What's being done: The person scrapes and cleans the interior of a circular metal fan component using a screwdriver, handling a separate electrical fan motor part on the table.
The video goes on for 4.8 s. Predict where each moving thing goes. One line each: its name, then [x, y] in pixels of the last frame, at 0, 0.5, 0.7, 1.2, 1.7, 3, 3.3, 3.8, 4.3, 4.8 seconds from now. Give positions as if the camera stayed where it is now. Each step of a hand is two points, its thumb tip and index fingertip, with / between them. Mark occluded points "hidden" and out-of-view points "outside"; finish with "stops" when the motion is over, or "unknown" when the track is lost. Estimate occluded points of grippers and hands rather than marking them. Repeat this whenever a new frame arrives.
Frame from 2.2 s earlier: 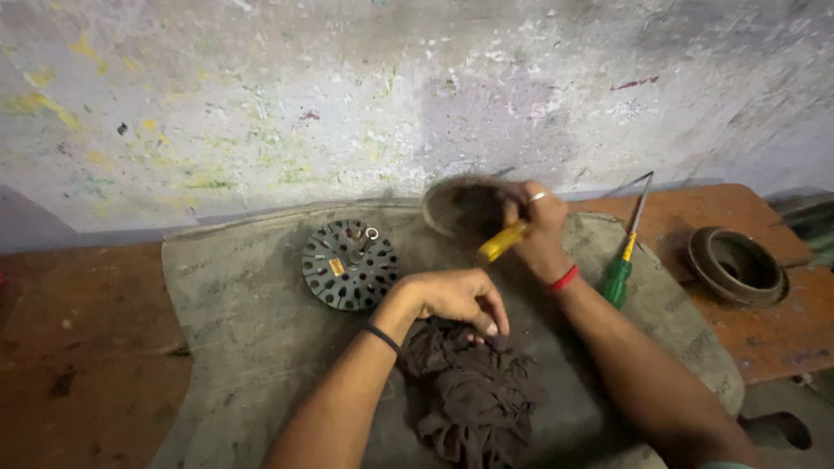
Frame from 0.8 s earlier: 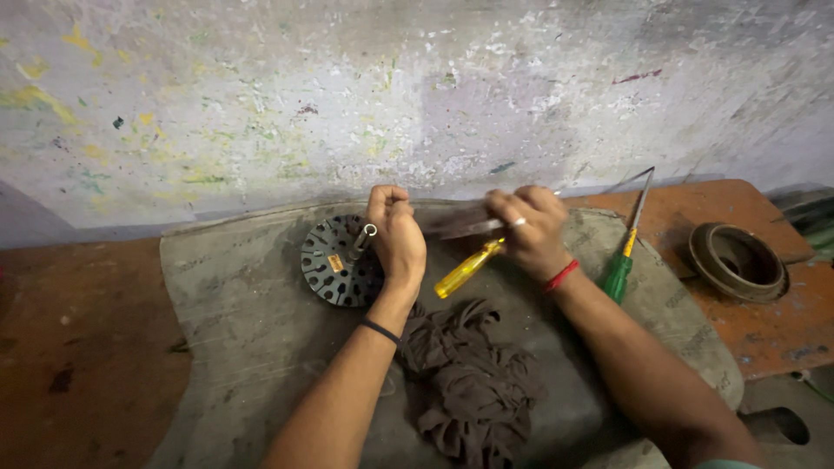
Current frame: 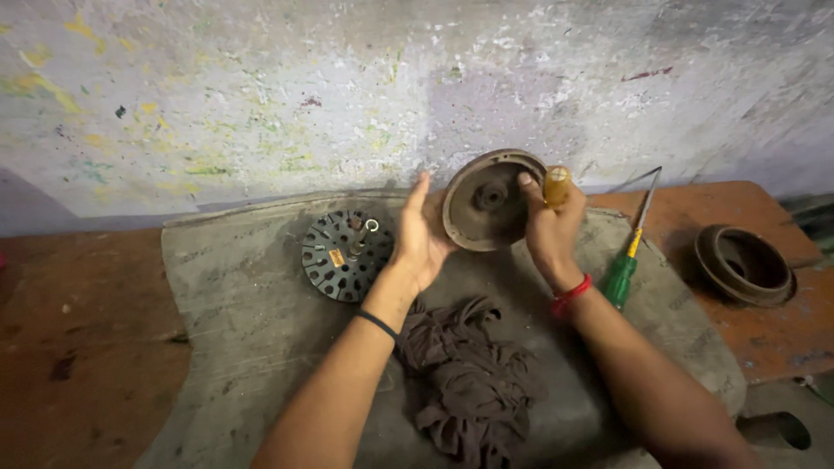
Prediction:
round metal fan cover: [495, 199] [464, 212] [448, 204] [438, 205] [440, 206] [440, 209] [448, 211] stops
yellow-handled screwdriver: [555, 195] [536, 162] [610, 173] [597, 170] [556, 211] [560, 230] [539, 234] [534, 233] [540, 234] [552, 215]
left hand: [421, 177]/[463, 185] [406, 176]/[467, 176] [394, 178]/[447, 168] [381, 170]/[451, 169] [391, 170]/[452, 169] [400, 172]/[453, 174] [420, 175]/[463, 183] [417, 178]/[458, 182] [414, 175]/[453, 174] [421, 182]/[457, 184]
right hand: [524, 174]/[533, 196] [523, 169]/[522, 189] [581, 163]/[559, 177] [567, 154]/[530, 184] [506, 191]/[500, 185] [510, 195]/[510, 191] [496, 206]/[495, 197] [492, 206]/[492, 194] [496, 203]/[496, 195] [503, 201]/[502, 200]

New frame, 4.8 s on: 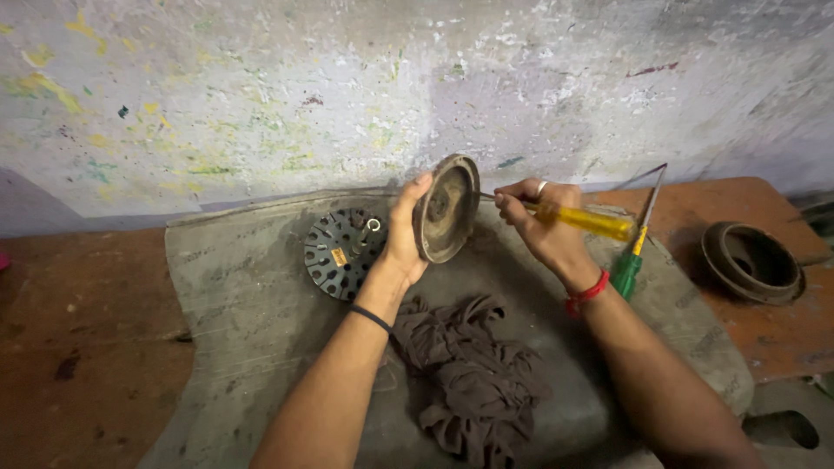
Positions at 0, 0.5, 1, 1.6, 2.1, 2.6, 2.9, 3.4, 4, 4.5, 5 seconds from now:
round metal fan cover: [448, 208] [444, 205] [442, 204] [441, 206] [466, 206] [472, 219] [469, 225] [430, 196] [436, 208] [450, 223] [445, 219]
yellow-handled screwdriver: [554, 212] [552, 216] [544, 217] [546, 222] [534, 212] [551, 189] [546, 190] [573, 208] [550, 229] [550, 224] [560, 216]
left hand: [422, 178]/[458, 181] [417, 172]/[455, 180] [416, 176]/[453, 178] [410, 171]/[455, 178] [484, 216]/[467, 181] [500, 254]/[472, 190] [500, 262]/[474, 201] [393, 160]/[435, 163] [383, 165]/[443, 165] [422, 172]/[468, 186] [412, 168]/[467, 181]
right hand: [505, 198]/[503, 197] [502, 210]/[498, 212] [492, 210]/[490, 207] [500, 202]/[498, 195] [506, 225]/[506, 219] [531, 204]/[531, 213] [530, 201]/[529, 201] [523, 180]/[526, 177] [503, 209]/[502, 206] [503, 207]/[504, 199] [504, 199]/[509, 195]

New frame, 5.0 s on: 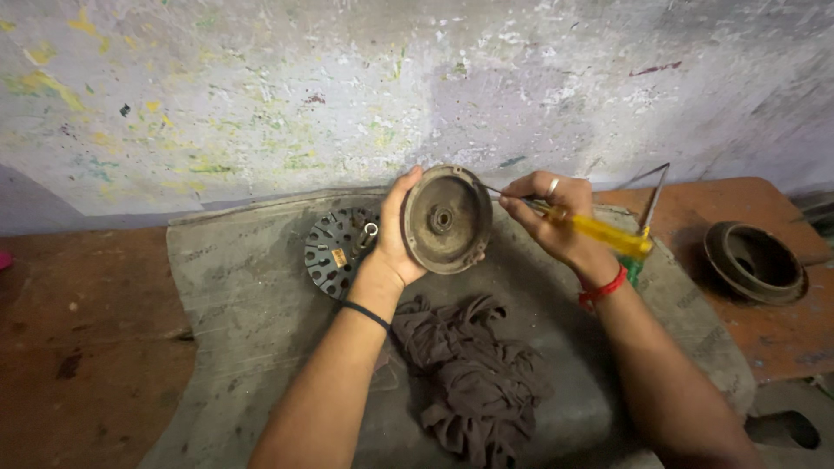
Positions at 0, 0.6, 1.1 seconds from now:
left hand: [413, 167]/[467, 180] [398, 168]/[451, 173] [404, 173]/[450, 178]

